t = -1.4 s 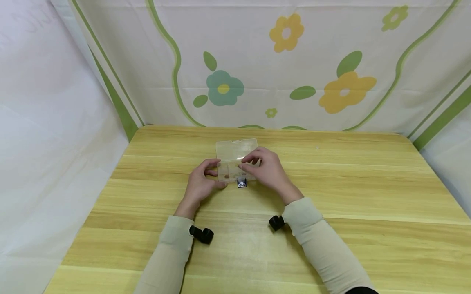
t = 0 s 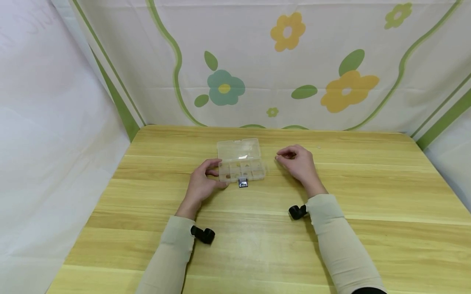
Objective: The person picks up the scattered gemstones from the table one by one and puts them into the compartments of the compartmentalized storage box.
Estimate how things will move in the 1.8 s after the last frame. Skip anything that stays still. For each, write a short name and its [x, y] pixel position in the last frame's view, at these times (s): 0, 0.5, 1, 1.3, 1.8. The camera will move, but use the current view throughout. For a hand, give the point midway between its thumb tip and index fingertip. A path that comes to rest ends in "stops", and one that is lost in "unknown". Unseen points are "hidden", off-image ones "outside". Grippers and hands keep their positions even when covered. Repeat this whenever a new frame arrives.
small gemstone: [277, 158] [284, 156] [292, 154] [296, 153] [301, 152]
right hand: [278, 156] [286, 154] [295, 152] [299, 151] [304, 150]

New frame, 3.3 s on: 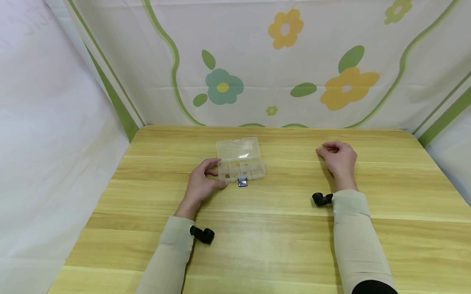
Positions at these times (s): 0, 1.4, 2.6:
small gemstone: [318, 149] [311, 145] [284, 149]
right hand: [323, 146] [315, 144] [287, 148]

